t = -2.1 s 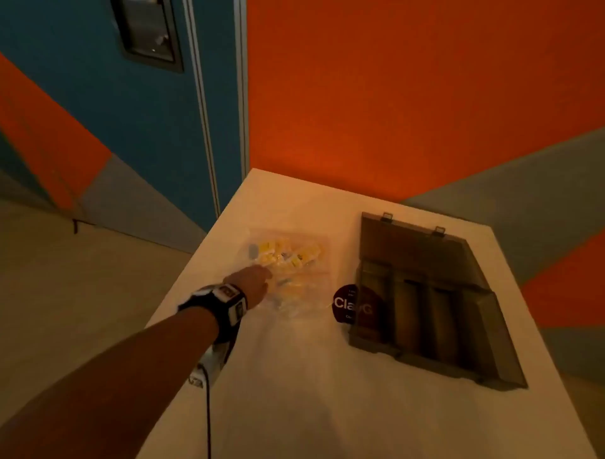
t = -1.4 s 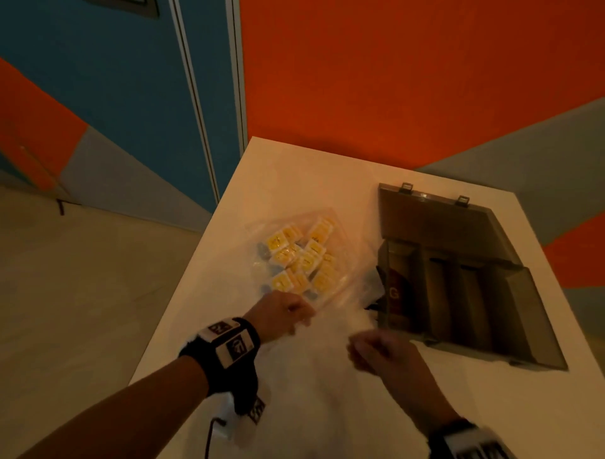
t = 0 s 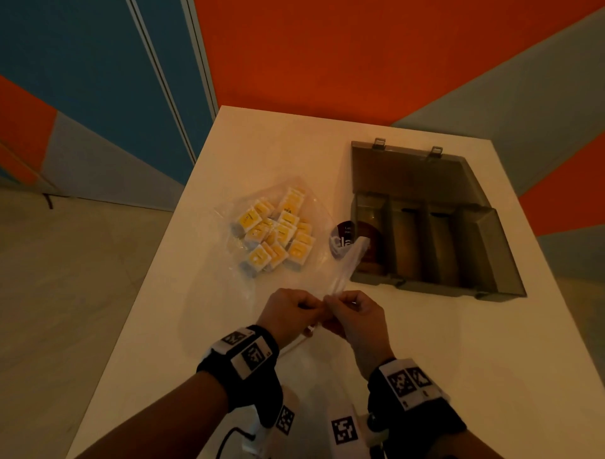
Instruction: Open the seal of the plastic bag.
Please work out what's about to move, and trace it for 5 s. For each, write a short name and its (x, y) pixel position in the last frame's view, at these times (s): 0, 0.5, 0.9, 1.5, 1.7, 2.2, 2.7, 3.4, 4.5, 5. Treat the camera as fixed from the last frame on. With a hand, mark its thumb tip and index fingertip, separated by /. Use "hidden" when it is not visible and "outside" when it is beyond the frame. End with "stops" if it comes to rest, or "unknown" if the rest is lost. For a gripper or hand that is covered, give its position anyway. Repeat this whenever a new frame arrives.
left hand: (329, 306)/(327, 314) (326, 302)/(322, 309) (327, 290)/(325, 293) (323, 288)/(328, 294) (324, 289)/(330, 294) (331, 294)/(331, 300) (333, 279)/(330, 278) (342, 276)/(340, 283) (332, 273)/(330, 283) (336, 267)/(332, 268)
right hand: (326, 297)/(330, 300) (331, 297)/(321, 300) (318, 306)/(320, 307) (318, 304)/(324, 306) (317, 304)/(326, 305) (333, 290)/(324, 300) (329, 291)/(328, 291) (340, 264)/(341, 268) (340, 276)/(336, 284) (328, 291)/(331, 303)

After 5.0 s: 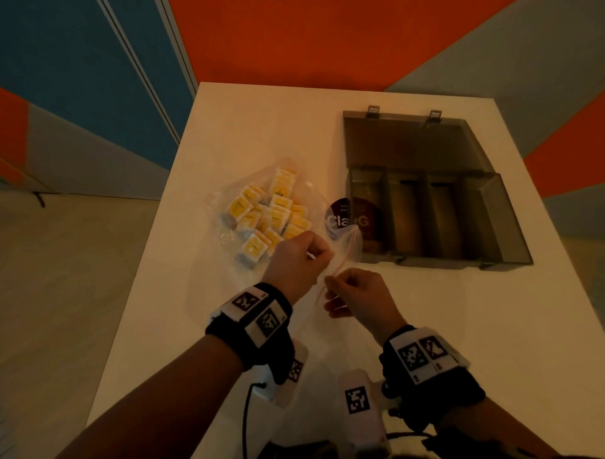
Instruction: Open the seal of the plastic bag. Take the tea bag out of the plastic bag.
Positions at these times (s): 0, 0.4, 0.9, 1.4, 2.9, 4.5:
clear plastic zip bag: (279, 227) (284, 238) (296, 240) (308, 255) (323, 289) (288, 284)
left hand: (331, 249)/(327, 251) (313, 275)/(313, 282) (297, 251)/(301, 260) (319, 278)/(318, 278) (288, 301)/(301, 291) (294, 320)/(284, 247)
right hand: (325, 274)/(328, 287) (336, 272)/(337, 286) (330, 295)/(334, 304) (361, 279)/(355, 280) (359, 301)/(365, 292) (287, 313)/(303, 300)

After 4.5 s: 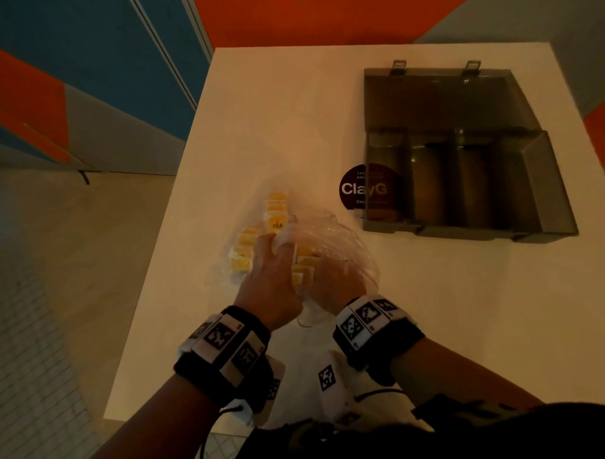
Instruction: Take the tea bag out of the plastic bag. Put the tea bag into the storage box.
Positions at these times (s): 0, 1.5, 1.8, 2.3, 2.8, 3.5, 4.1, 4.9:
clear plastic zip bag: (295, 251) (278, 243) stops
bunch of yellow-label tea bags: hidden (356, 247) (342, 247) (352, 250) (369, 284) (334, 244) (356, 256) (413, 227)
left hand: (302, 287)/(291, 214) (356, 238)/(355, 215) (340, 243)/(354, 226) (357, 263)/(366, 227) (368, 296)/(390, 272) (340, 234)/(351, 230) (361, 244)/(376, 236) (407, 265)/(391, 219)
right hand: (297, 280)/(315, 269) (350, 245)/(363, 251) (359, 255)/(354, 242) (352, 283)/(356, 226) (367, 266)/(369, 240) (400, 249)/(400, 213) (347, 237)/(345, 211) (411, 222)/(415, 220)

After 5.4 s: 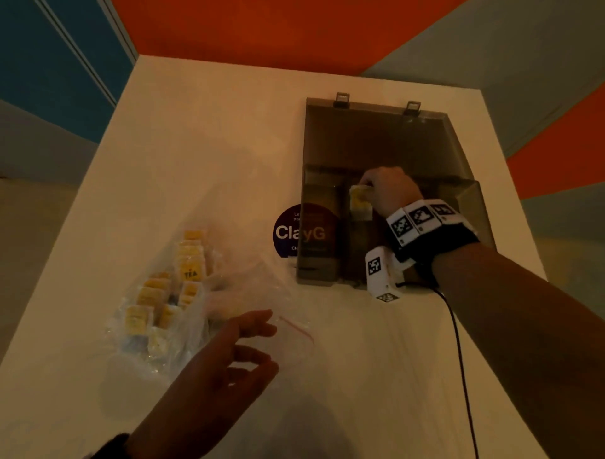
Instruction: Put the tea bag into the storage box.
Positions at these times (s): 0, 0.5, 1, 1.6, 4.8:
clear plastic zip bag: (203, 303) (203, 303) (203, 303) (203, 303) (220, 310)
left hand: (276, 367)/(274, 317) (272, 371)/(274, 320) (267, 375)/(276, 329) (259, 379)/(267, 340) (166, 355)/(159, 312)
right hand: (364, 192)/(359, 187) (356, 213)/(367, 197) (349, 209)/(376, 182) (352, 204)/(373, 179) (250, 324)/(254, 315)

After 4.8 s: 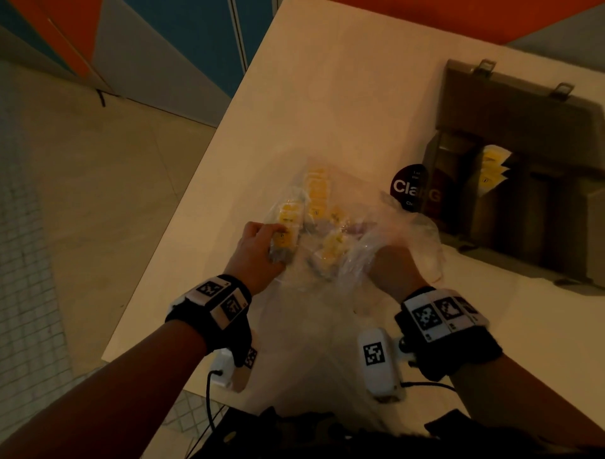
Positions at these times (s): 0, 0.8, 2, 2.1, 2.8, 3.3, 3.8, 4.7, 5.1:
bunch of yellow-label tea bags: hidden (487, 264) (470, 258) (467, 259) (472, 255) (428, 244) (414, 241) (420, 253) (427, 306)
yellow-label tea bag: hidden hidden (487, 300) (483, 300) (485, 299) (480, 297) (536, 293) (534, 197) (490, 193)
left hand: (287, 262)/(283, 227) (514, 308)/(517, 241) (468, 266)/(472, 225) (465, 264)/(473, 225) (478, 236)/(485, 228) (433, 239)/(438, 232) (411, 220)/(425, 210) (418, 241)/(445, 257) (429, 289)/(441, 302)
right hand: (367, 256)/(364, 251) (479, 256)/(509, 212) (478, 289)/(491, 232) (472, 291)/(479, 234) (466, 294)/(475, 250) (472, 285)/(472, 281) (531, 289)/(522, 276) (544, 194)/(545, 182) (491, 196)/(495, 179)

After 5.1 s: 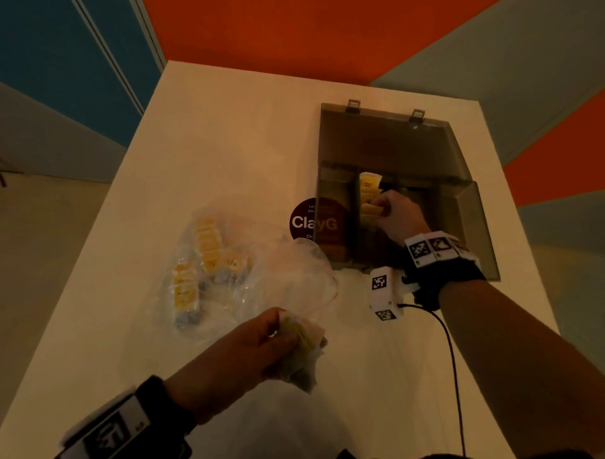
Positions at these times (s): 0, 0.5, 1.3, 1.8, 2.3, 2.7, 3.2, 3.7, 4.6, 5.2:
bunch of yellow-label tea bags: (299, 350) (309, 344) (376, 310) (372, 246) (374, 243) (371, 238) (370, 237) (371, 235) (372, 236) (373, 253)
yellow-label tea bag: (372, 214) (370, 207) (393, 218) (393, 218) (393, 218) (393, 218) (393, 218) (393, 218) (400, 203) hidden
left hand: (298, 332)/(313, 342) (309, 327)/(322, 343) (382, 303)/(382, 282) (352, 310)/(347, 274) (351, 317)/(348, 281) (336, 315)/(330, 277) (335, 314)/(335, 285) (329, 313)/(335, 292) (330, 310)/(345, 299) (379, 232)/(377, 222)
right hand: (373, 217)/(374, 201) (367, 210)/(377, 190) (374, 310)/(376, 305) (379, 233)/(370, 231) (374, 260)/(381, 216) (370, 237)/(384, 209) (377, 248)/(365, 258) (372, 247)/(357, 252) (393, 192)/(393, 185) (375, 244)/(367, 236)

